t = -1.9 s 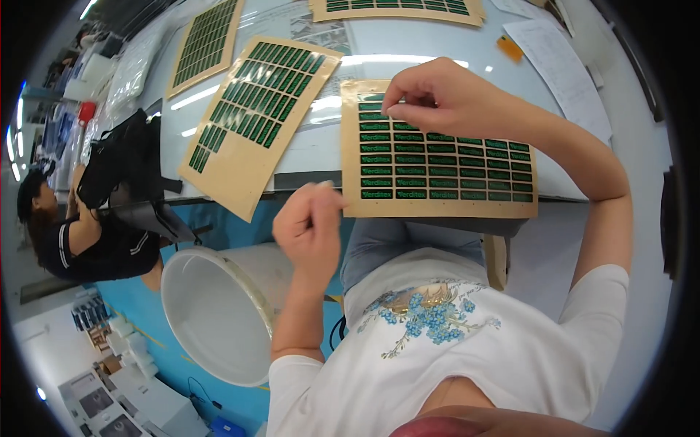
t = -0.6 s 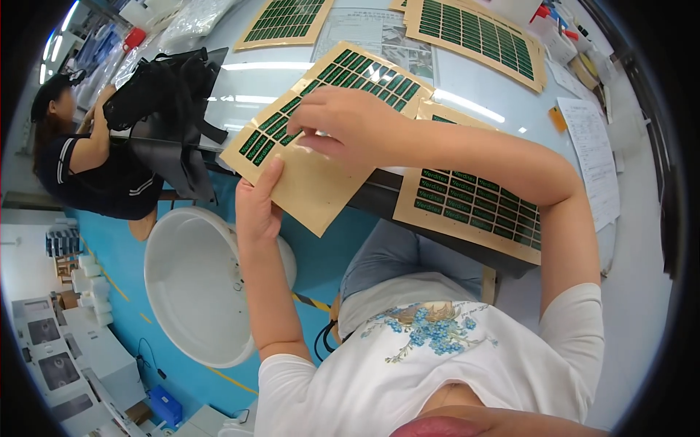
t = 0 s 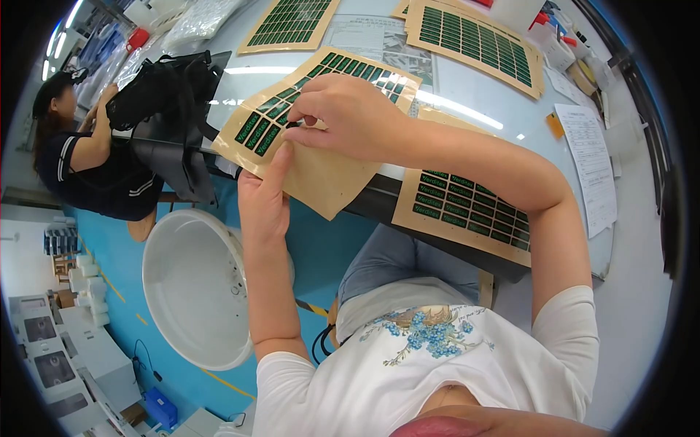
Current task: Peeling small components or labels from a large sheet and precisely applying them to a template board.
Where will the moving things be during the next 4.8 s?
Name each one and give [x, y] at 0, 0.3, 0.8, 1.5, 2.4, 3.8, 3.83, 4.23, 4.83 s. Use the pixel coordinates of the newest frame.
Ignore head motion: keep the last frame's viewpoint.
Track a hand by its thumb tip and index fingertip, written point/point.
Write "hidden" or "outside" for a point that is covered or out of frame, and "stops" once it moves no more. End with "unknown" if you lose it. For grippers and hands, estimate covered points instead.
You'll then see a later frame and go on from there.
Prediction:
partly used tan sheet of green labels: [317, 129] [320, 127] [336, 89] stops
green Verditex label: [293, 125] [328, 95] [389, 121] [490, 214] [521, 218] [518, 181] stops
green Verditex label: [268, 139] [271, 126] [268, 118] stops
left hand: [281, 147]/[279, 130] [287, 133]/[286, 120] [340, 151]/[346, 138] [469, 192]/[471, 211] [501, 200]/[504, 166] [486, 184]/[512, 176] [485, 183]/[511, 176] [486, 183]/[513, 177] [488, 257]/[481, 249]
right hand: [295, 135]/[301, 120] [308, 96]/[317, 88] [408, 133]/[410, 126] [507, 211]/[507, 206] [540, 221]/[541, 221] [530, 182]/[530, 192] [530, 182]/[530, 192] [546, 183]/[542, 195] [560, 151]/[559, 146]

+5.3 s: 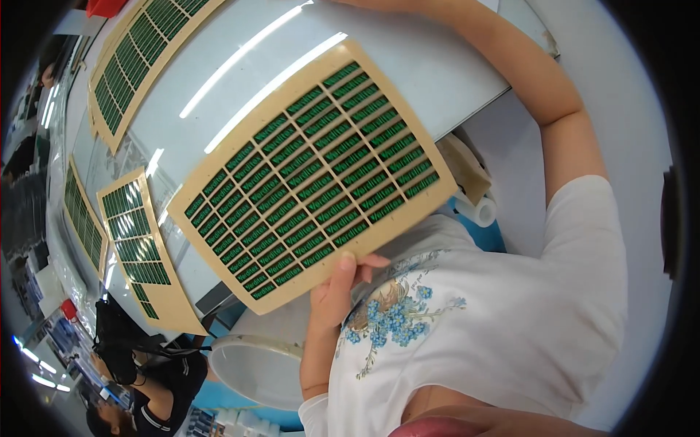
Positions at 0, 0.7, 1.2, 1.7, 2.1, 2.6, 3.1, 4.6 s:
full tan sheet of green labels: [306, 180] [336, 200] [336, 198] [335, 200] [323, 205] [318, 201] [298, 190] [287, 174]
green Verditex label: [313, 113] [354, 143] [355, 142] [355, 144] [345, 145] [339, 136] [299, 116] [265, 91]
left hand: [346, 257]/[370, 253] [363, 275]/[372, 265] [362, 275]/[373, 267] [362, 275]/[372, 266] [355, 274]/[374, 266] [348, 264]/[365, 254] [330, 247]/[350, 241] [258, 120]/[255, 102]
right hand: outside [313, 7]/[305, 2] [315, 7]/[306, 2] [312, 5]/[301, 2] [310, 12]/[309, 8] [307, 4]/[308, 4] [328, 57]/[332, 66] [272, 105]/[288, 91]

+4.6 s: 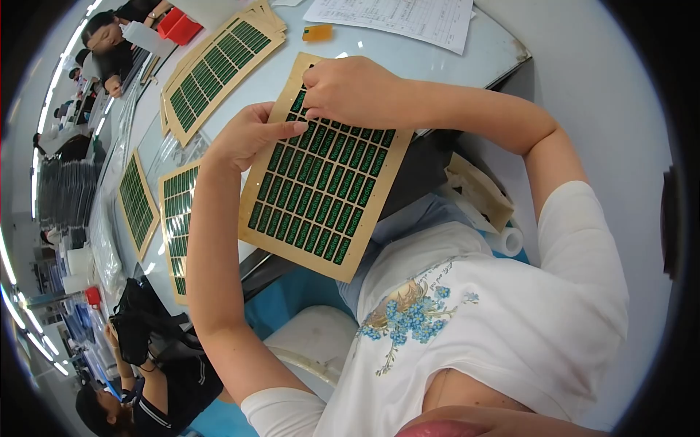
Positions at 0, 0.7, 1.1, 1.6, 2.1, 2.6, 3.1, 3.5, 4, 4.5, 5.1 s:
full tan sheet of green labels: [323, 169] [319, 167] [340, 176] [359, 204] [351, 193] [299, 157] stops
green Verditex label: [310, 116] [312, 83] [302, 96] [279, 84] [282, 72] [283, 83] [272, 160] [271, 167] [286, 181] [304, 182] [283, 162]
left hand: [304, 125]/[302, 117] [298, 129]/[294, 121] [292, 127]/[270, 91] [300, 140]/[284, 130] [302, 148]/[282, 152] [237, 122]/[232, 125] [274, 165]/[272, 155] [262, 187]/[272, 174] [281, 194]/[282, 185] [292, 196]/[297, 183] [281, 191]/[257, 172]
right hand: [314, 114]/[325, 107] [321, 75]/[334, 73] [311, 81]/[316, 83] [294, 82]/[297, 88] [296, 60]/[301, 72] [296, 73]/[295, 76] [304, 150]/[285, 146] [316, 165]/[286, 166] [301, 179]/[296, 159] [300, 166]/[311, 164] [284, 136]/[312, 142]

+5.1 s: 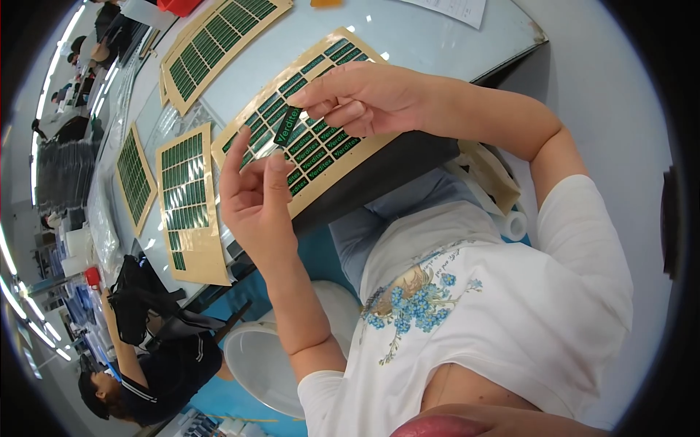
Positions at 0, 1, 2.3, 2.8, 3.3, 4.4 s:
green Verditex label: [288, 126] [284, 137] [303, 180] [287, 287] hidden hidden
left hand: [285, 157]/[259, 137] [274, 162]/[274, 156] [310, 186]/[294, 161] [278, 281]/[280, 279] [305, 364]/[300, 367] [204, 297]/[222, 287]
right hand: [290, 98]/[320, 105] [285, 111]/[318, 113] [298, 159]/[315, 168] [322, 171]/[314, 185] [336, 203]/[341, 215] [252, 232]/[260, 228]

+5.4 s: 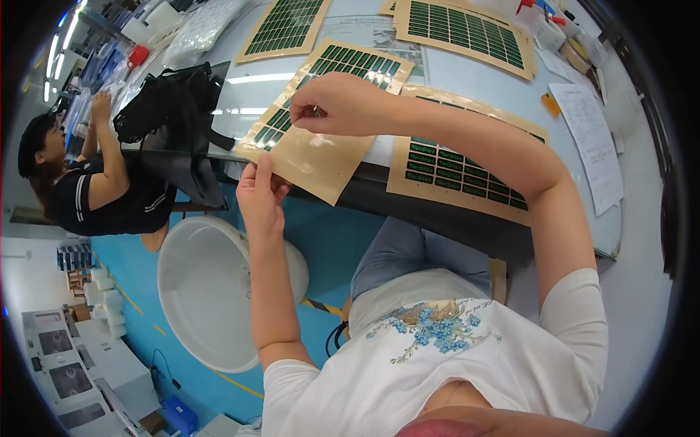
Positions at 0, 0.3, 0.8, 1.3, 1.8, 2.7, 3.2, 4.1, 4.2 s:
partly used tan sheet of green labels: [326, 115] [324, 114] [325, 112] [324, 111] [326, 110] [327, 87] stops
green Verditex label: [275, 139] [267, 132] [273, 123] [275, 117] [290, 107] [392, 125] [474, 148] [515, 177] [517, 176]
left hand: [262, 154]/[273, 156] [260, 149]/[265, 146] [264, 140]/[270, 133] [262, 137]/[269, 127] [269, 130]/[272, 120] [365, 151]/[375, 136] [429, 144]/[443, 142] [482, 165]/[491, 163] [485, 167]/[493, 162]
right hand: [303, 125]/[303, 120] [275, 138]/[282, 129] [274, 137]/[291, 121] [276, 130]/[294, 115] [282, 116]/[293, 109] [403, 150]/[416, 148] [485, 170]/[496, 165] [522, 183]/[524, 187] [524, 185]/[526, 189]

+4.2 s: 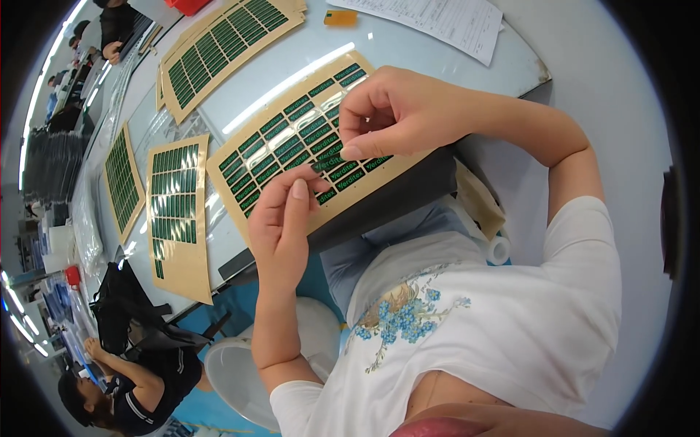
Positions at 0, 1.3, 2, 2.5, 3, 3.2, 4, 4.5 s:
full tan sheet of green labels: [313, 141] [313, 141] [313, 141] [313, 141] [313, 141] [313, 141] [314, 157] [315, 157]
green Verditex label: [327, 163] [327, 94] [324, 94] [329, 93] [332, 99] [332, 99] [328, 104] [329, 104]
left hand: [297, 185]/[307, 164] [311, 118]/[301, 100] [314, 120]/[305, 100] [323, 124]/[317, 99] [325, 124]/[318, 99] [319, 123]/[310, 99] [344, 212]/[383, 213] [358, 211]/[382, 206]
right hand: [348, 157]/[360, 150] [332, 86]/[347, 87] [333, 86]/[349, 87] [334, 87]/[350, 87] [351, 62]/[358, 75] [342, 41]/[344, 49] [350, 38]/[349, 38] [357, 45]/[356, 44]

